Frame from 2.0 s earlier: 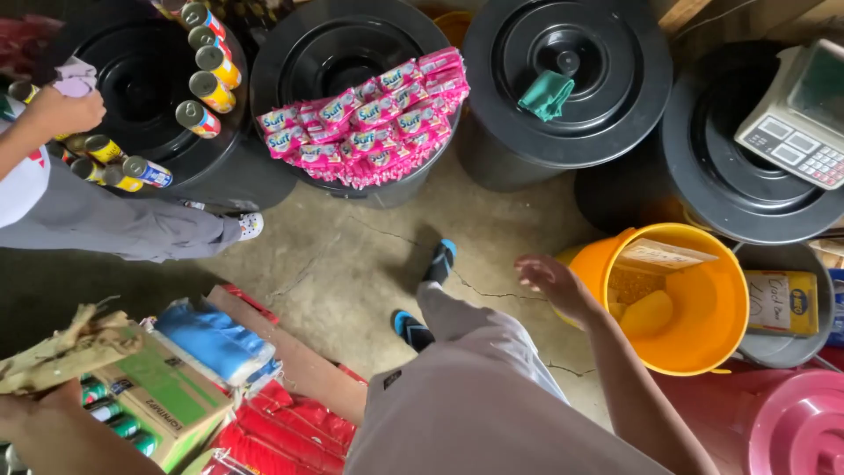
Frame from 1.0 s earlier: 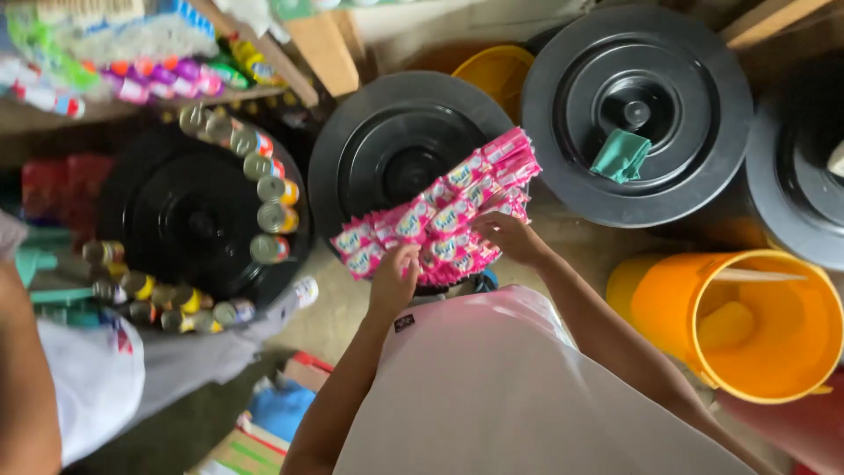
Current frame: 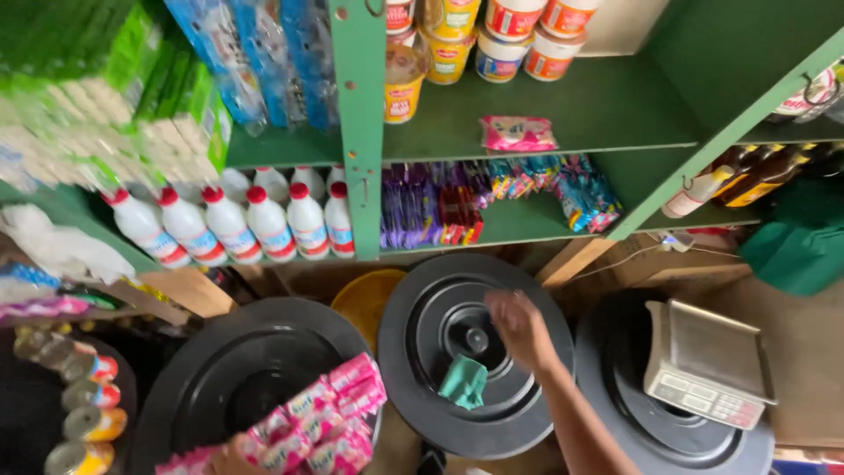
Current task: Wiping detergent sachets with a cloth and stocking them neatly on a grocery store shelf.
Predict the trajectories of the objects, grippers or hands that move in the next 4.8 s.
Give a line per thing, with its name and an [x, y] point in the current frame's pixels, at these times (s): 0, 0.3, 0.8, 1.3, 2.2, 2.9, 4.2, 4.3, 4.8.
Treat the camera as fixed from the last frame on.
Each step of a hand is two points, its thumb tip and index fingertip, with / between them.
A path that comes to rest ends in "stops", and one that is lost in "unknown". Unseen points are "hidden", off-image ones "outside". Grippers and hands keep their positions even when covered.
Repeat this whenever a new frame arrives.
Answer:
pink Surf detergent sachet: [518, 133] [518, 133] [490, 151] [240, 367] [187, 421] [214, 400] outside outside outside
left hand: [261, 443]/[247, 428] [263, 463]/[242, 439] [261, 473]/[244, 447] outside/[238, 452] [205, 423]/[202, 389] [208, 412]/[208, 375] [36, 3]/outside [56, 24]/[37, 18] [22, 26]/outside
right hand: [492, 305]/[488, 294] [523, 155]/[529, 130] [494, 174]/[502, 150] [293, 364]/[283, 346] [235, 434]/[229, 407] [260, 419]/[267, 380] outside outside outside

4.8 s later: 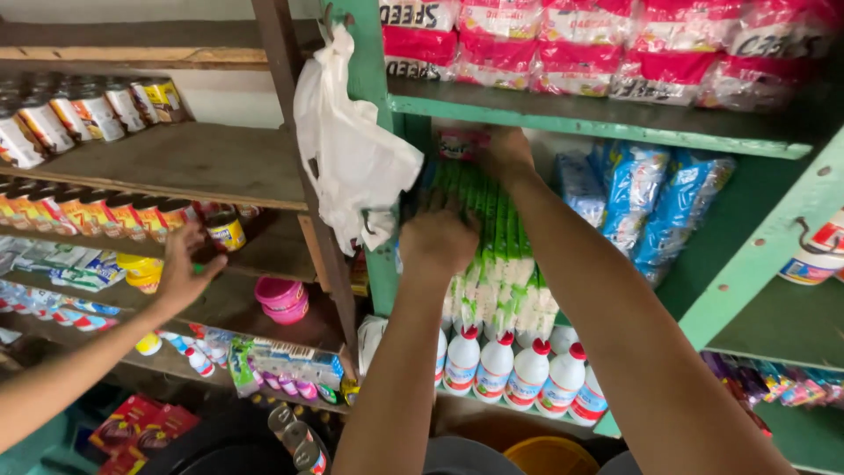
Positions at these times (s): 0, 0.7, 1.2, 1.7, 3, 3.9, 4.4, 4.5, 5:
left hand: [470, 216]/[451, 195] [464, 209]/[453, 196] [466, 218]/[454, 200] [447, 238]/[449, 225] outside outside outside outside outside
right hand: [477, 149]/[487, 127] [462, 134]/[468, 122] [531, 272]/[522, 254] outside outside outside outside outside outside

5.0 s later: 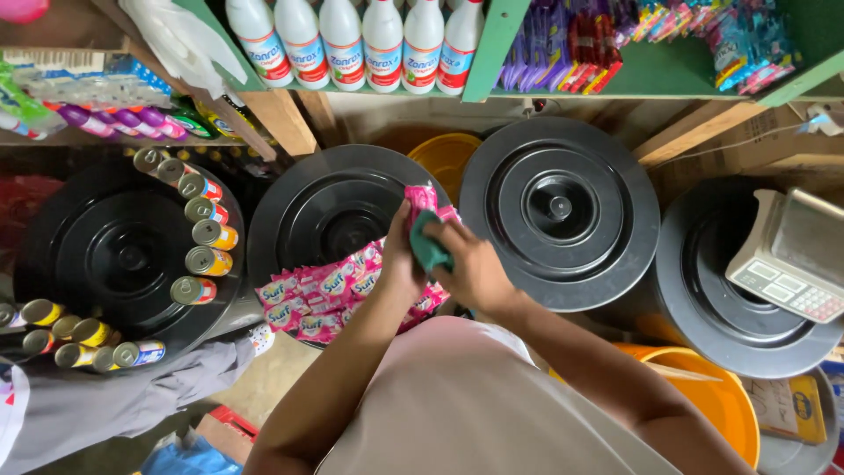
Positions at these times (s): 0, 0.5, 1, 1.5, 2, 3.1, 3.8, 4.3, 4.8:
green cloth: [429, 241] [430, 205] [406, 179] [382, 219] [390, 232] [365, 203] [344, 262] [340, 258] [359, 241]
pink Surf detergent sachet: [421, 207] [410, 222] [404, 226] [389, 239] [401, 199] hidden [389, 200] [372, 207] [371, 207]
left hand: [405, 202]/[432, 204] [397, 202]/[426, 204] [384, 204]/[407, 202] [365, 197]/[408, 185] [377, 190]/[410, 174] [367, 198]/[392, 193] [360, 213]/[381, 208] [343, 219]/[377, 209] [345, 217]/[375, 207]
right hand: [434, 264]/[427, 224] [419, 238]/[426, 202] [416, 199]/[426, 174] [413, 224]/[423, 188] [388, 255]/[401, 222] [367, 213]/[380, 186] [359, 267]/[367, 237] [357, 265]/[359, 232] [366, 250]/[371, 220]

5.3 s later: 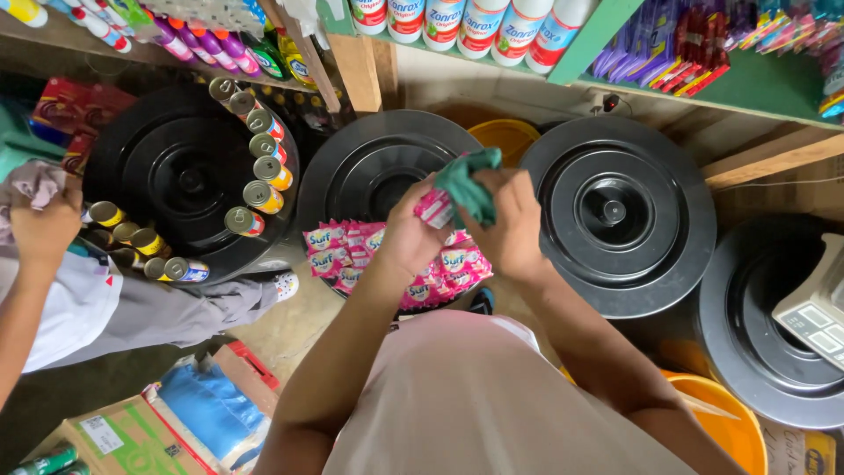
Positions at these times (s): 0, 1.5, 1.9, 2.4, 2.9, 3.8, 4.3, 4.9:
green cloth: [468, 183] [461, 255] stops
pink Surf detergent sachet: [438, 206] [430, 190] [452, 196] outside outside outside outside outside
left hand: [423, 178]/[447, 170] [422, 202]/[419, 163] [437, 200]/[424, 148] outside outside outside outside outside
right hand: [459, 209]/[471, 176] [463, 204]/[465, 174] [463, 198]/[460, 172] [515, 5]/outside outside outside outside outside

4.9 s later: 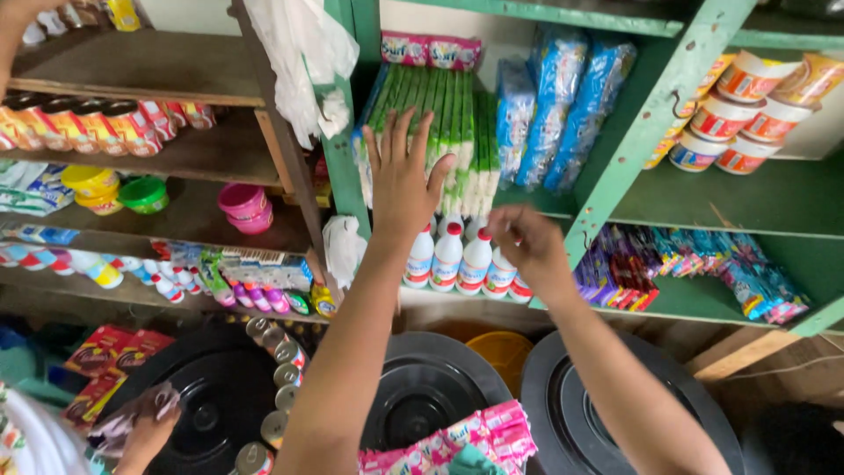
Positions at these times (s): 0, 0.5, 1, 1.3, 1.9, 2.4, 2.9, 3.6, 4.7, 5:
green cloth: [472, 463] [472, 463] [461, 441] [484, 426] [467, 387] [418, 409] [416, 418] [435, 387] [463, 378] [425, 430]
pink Surf detergent sachet: hidden hidden hidden [385, 439] [427, 388] [431, 363] [412, 367] [438, 402] [447, 399] [427, 380]
left hand: [450, 161]/[429, 127] [415, 377]/[422, 351] outside/[404, 439] [401, 465]/[398, 433] [413, 381]/[439, 378] [414, 370]/[430, 357] [377, 376]/[408, 348] [398, 376]/[438, 357] [425, 380]/[458, 368] [408, 382]/[427, 356]
right hand: [494, 233]/[494, 226] outside/[465, 448] [480, 464]/[464, 443] [499, 434]/[493, 418] [468, 398]/[473, 377] [437, 406]/[431, 379] [434, 422]/[415, 395] [448, 397]/[435, 368] [459, 405]/[454, 372] [441, 447]/[421, 414]

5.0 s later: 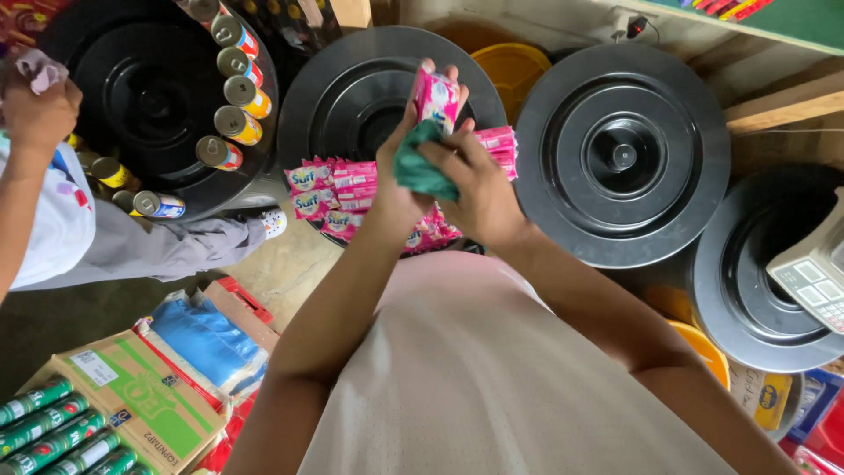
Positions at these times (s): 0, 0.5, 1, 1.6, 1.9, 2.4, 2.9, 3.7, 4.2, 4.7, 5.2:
green cloth: [425, 160] [435, 112] [415, 112] [429, 169] [422, 194] [422, 194] hidden hidden hidden hidden hidden
pink Surf detergent sachet: [437, 102] [426, 146] [396, 154] [358, 140] [391, 149] outside hidden outside outside outside outside
left hand: [410, 99]/[442, 67] [390, 122]/[427, 107] [358, 123]/[399, 116] [336, 155]/[363, 115] [382, 158]/[388, 137] outside outside outside outside outside outside
right hand: [441, 184]/[422, 140] [446, 158]/[421, 110] [417, 132]/[405, 88] [417, 179]/[435, 150] [411, 151]/[419, 120] outside unknown

